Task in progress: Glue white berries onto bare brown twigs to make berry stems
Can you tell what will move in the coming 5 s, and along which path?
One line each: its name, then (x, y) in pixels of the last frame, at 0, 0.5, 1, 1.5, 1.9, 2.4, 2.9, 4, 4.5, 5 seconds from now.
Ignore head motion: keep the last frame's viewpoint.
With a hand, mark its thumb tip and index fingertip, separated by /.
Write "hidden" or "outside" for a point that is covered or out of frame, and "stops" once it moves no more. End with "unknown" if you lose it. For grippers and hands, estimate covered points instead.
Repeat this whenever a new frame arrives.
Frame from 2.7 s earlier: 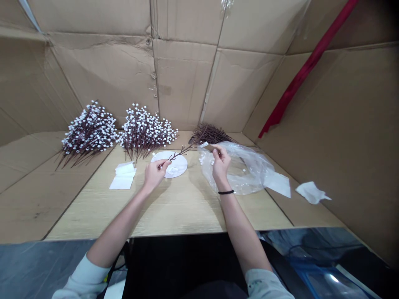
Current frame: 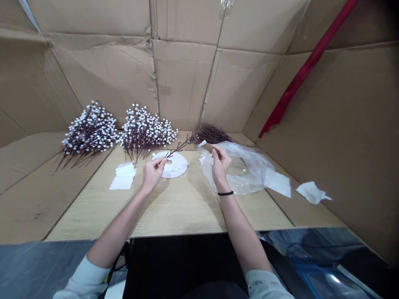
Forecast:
brown branched twig: (175, 150) (177, 154) (176, 154) (177, 153) (175, 153) (172, 152) (173, 152) (174, 153) (171, 134) (170, 136)
cardboard strip glue spreader: (208, 147) (216, 140) (210, 141) (216, 140) (217, 139) (211, 141) (209, 142) (210, 142) (186, 153) (179, 156)
right hand: (215, 150)/(211, 145) (221, 148)/(221, 141) (215, 151)/(213, 142) (220, 149)/(221, 142) (221, 150)/(223, 142) (214, 151)/(216, 144) (211, 151)/(213, 144) (213, 151)/(214, 144) (192, 157)/(191, 149) (184, 157)/(181, 154)

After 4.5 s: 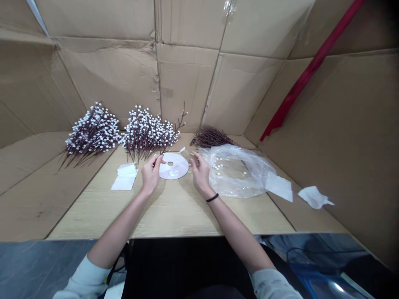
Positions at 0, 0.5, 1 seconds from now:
cardboard strip glue spreader: (188, 154) (180, 158) (181, 159)
right hand: (193, 159)/(193, 151) (185, 159)/(182, 156) (189, 161)/(184, 155)

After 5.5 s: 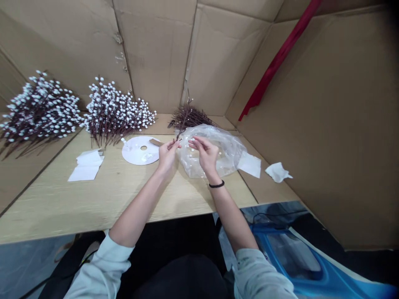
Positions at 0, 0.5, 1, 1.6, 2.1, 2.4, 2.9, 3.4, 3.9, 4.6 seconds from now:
brown branched twig: (183, 126) (184, 125) (186, 125) (188, 126) (187, 126) (189, 127) (192, 128) (192, 129) (193, 129) (191, 133)
right hand: (196, 142)/(193, 139) (189, 142)/(187, 138) (188, 142)/(186, 139) (187, 142)/(186, 139) (190, 142)/(188, 138) (193, 142)/(191, 138) (191, 143)/(189, 140) (191, 145)/(189, 141) (189, 145)/(188, 141) (195, 140)/(192, 141)

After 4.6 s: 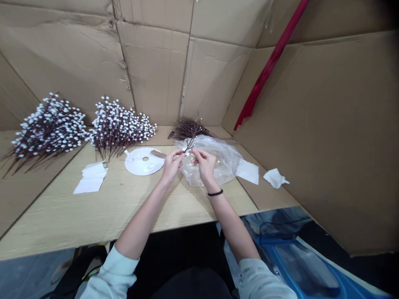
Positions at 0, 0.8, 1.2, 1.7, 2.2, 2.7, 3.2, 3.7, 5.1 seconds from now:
brown branched twig: (190, 144) (186, 144) (184, 145) (185, 145) (185, 145) (185, 146) (183, 149) (182, 148) (195, 154)
right hand: (194, 150)/(191, 151) (188, 154)/(185, 155) (194, 151)/(192, 146) (193, 152)/(192, 149) (191, 153)/(190, 151) (190, 154)/(189, 151) (187, 155)/(187, 152) (192, 162)/(187, 160) (195, 154)/(193, 152)

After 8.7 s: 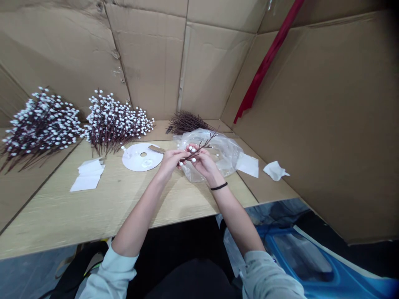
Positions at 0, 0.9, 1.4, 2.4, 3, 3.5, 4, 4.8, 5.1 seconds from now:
brown branched twig: (196, 152) (193, 150) (193, 151) (190, 146) (186, 156) (185, 160) stops
left hand: (190, 154)/(192, 156) (190, 152)/(191, 155) (190, 151)/(192, 154) (183, 149)/(183, 148) (191, 149)/(189, 148) (188, 149)/(187, 150) (187, 149)/(186, 150) (183, 145)/(182, 148) (185, 148)/(184, 151)
right hand: (191, 154)/(190, 146) (190, 151)/(190, 146) (190, 151)/(190, 147) (211, 122)/(207, 126) (194, 115)/(192, 117) unknown

